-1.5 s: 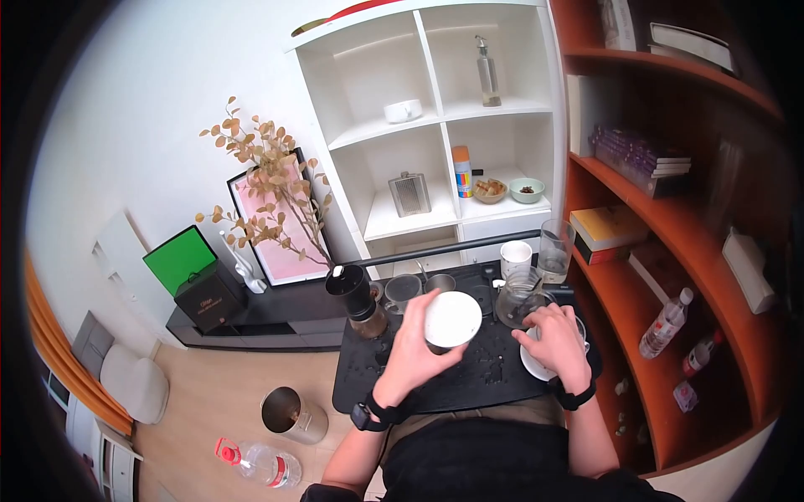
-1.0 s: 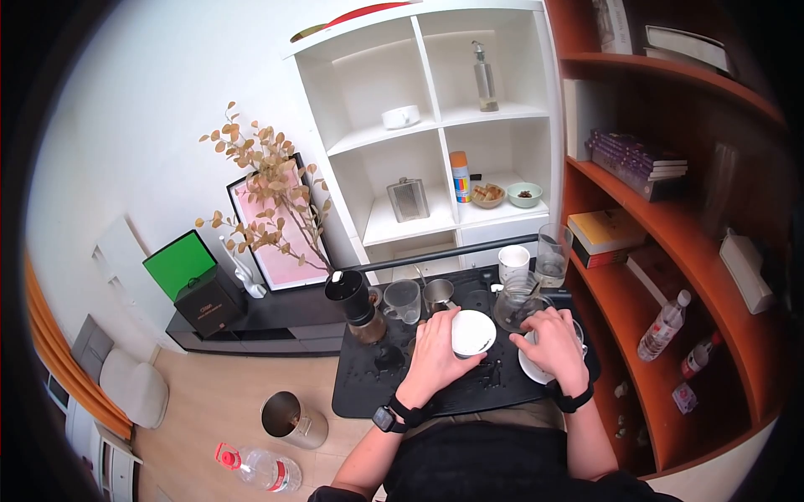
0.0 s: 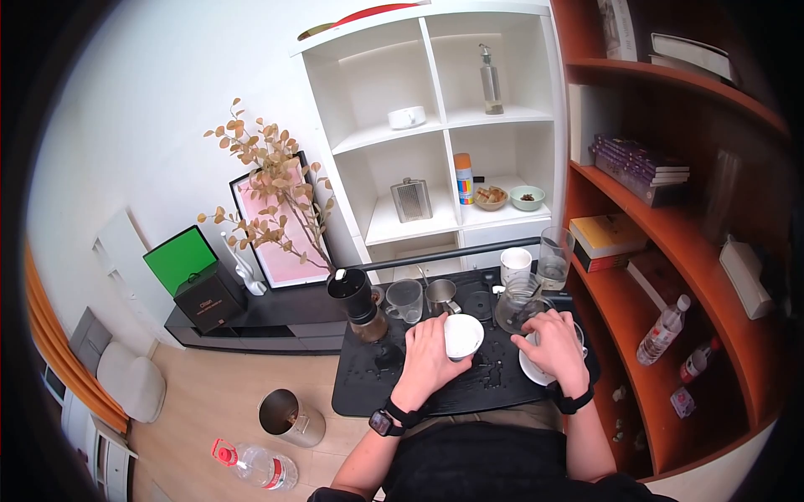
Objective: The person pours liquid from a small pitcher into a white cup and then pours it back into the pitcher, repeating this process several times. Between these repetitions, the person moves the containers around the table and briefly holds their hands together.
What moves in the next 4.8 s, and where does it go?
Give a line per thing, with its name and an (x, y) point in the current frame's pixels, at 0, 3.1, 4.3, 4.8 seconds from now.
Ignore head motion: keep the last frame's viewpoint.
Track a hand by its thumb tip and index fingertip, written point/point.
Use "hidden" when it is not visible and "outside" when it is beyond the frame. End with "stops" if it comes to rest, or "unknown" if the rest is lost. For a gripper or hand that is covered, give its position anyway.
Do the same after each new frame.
small glass pitcher with wooden handle: (389, 354) (406, 337) (428, 328) (436, 321)
left hand: (468, 356)/(446, 312) (419, 347)/(397, 324) (429, 344)/(426, 308) (428, 340)/(442, 306)

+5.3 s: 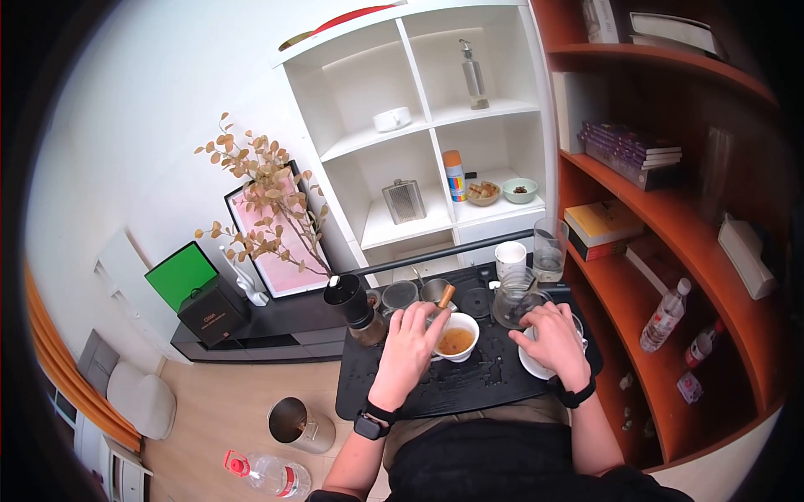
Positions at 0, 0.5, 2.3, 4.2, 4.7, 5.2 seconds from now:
white cup with handle: (456, 338) (456, 338) (436, 334) (401, 346) stops
small glass pitcher with wooden handle: (435, 320) (438, 325) (482, 343) (450, 352) (445, 350) (446, 342)
left hand: (425, 339)/(448, 307) (445, 339)/(431, 306) (487, 360)/(477, 326) (459, 366)/(434, 336) (455, 363)/(428, 336) (453, 359)/(430, 331)

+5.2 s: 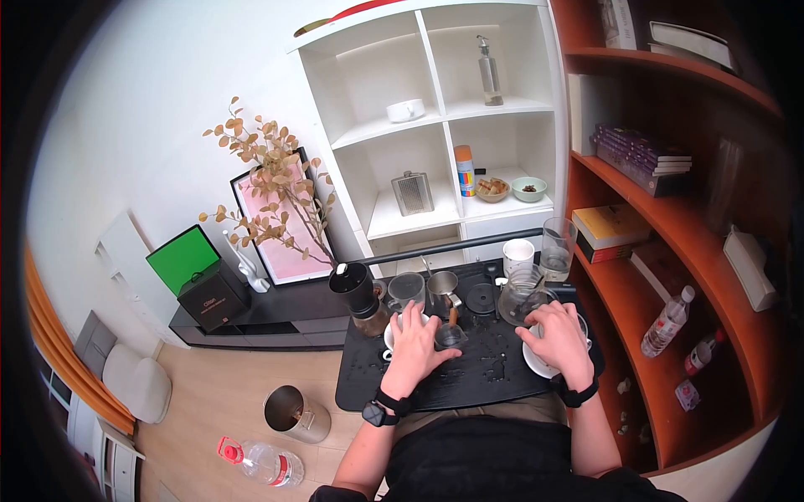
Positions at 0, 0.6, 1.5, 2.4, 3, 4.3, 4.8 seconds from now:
white cup with handle: (400, 336) (400, 336) (414, 333) (408, 333) (418, 325) (429, 313) (425, 308)
left hand: (457, 353)/(435, 324) (460, 350)/(435, 323) (447, 345)/(416, 311) (422, 352)/(391, 308) (426, 344)/(403, 297) (417, 329)/(438, 286) (427, 328)/(450, 294)

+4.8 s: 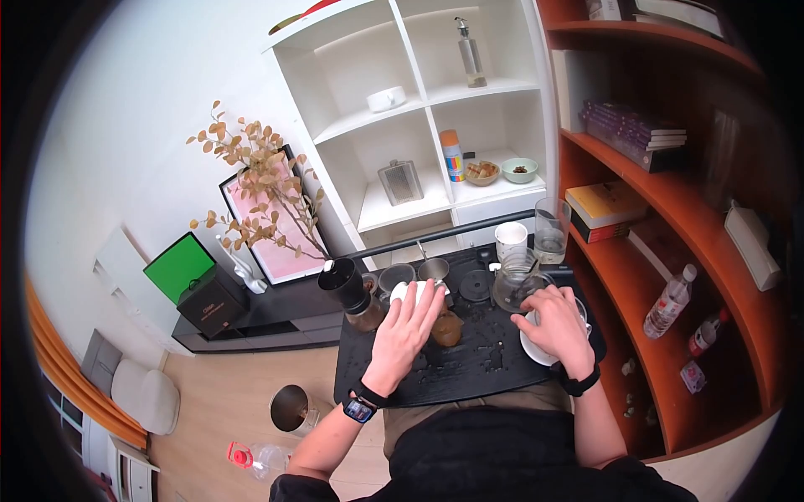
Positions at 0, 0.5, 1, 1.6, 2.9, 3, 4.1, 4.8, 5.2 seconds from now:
white cup with handle: (416, 300) (421, 306) (394, 328) (402, 333) stops
small glass pitcher with wooden handle: (447, 329) (447, 329) (447, 329) (447, 329) (451, 335) (450, 335) (362, 328) (373, 326) (378, 318)
left hand: (420, 320)/(439, 284) (411, 331)/(406, 277) (413, 343)/(375, 303) (424, 348)/(387, 306) (460, 344)/(434, 329) (460, 345)/(433, 328) (375, 336)/(351, 315) (379, 340)/(368, 307) (376, 340)/(389, 302)

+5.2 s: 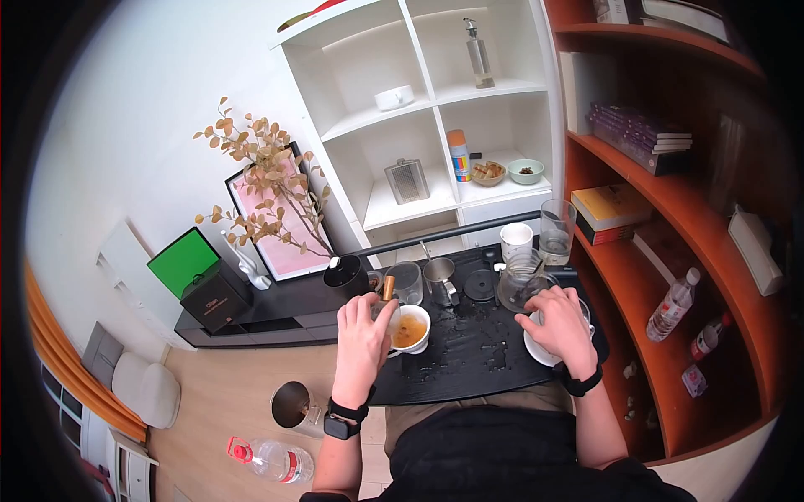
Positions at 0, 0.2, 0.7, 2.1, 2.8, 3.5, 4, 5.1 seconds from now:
small glass pitcher with wooden handle: (383, 315) (386, 314) (406, 317) (449, 332) stops
left hand: (380, 337)/(394, 299) (384, 337)/(396, 301) (420, 329)/(398, 298) (458, 340)/(430, 320) (421, 345)/(381, 302) (423, 347)/(383, 306) (419, 343)/(380, 303) (421, 344)/(403, 294)

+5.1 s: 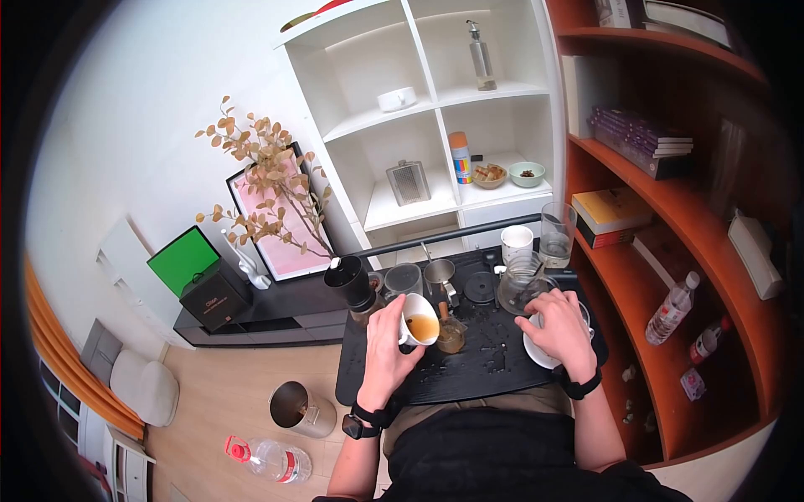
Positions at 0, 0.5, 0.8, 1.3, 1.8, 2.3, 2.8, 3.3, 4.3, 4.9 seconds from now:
white cup with handle: (418, 321) (425, 319) (427, 314) (430, 318) (400, 325) stops
small glass pitcher with wooden handle: (450, 334) (450, 334) (450, 334) (450, 334) (450, 334) (450, 334) (450, 334) (450, 333) (370, 319) (371, 320)
left hand: (421, 345)/(404, 295) (418, 344)/(426, 290) (417, 346)/(443, 296) (424, 342)/(423, 292) (419, 342)/(375, 306) (425, 346)/(384, 307) (453, 343)/(431, 315) (458, 342)/(435, 323) (391, 323)/(361, 308) (385, 325)/(357, 305)

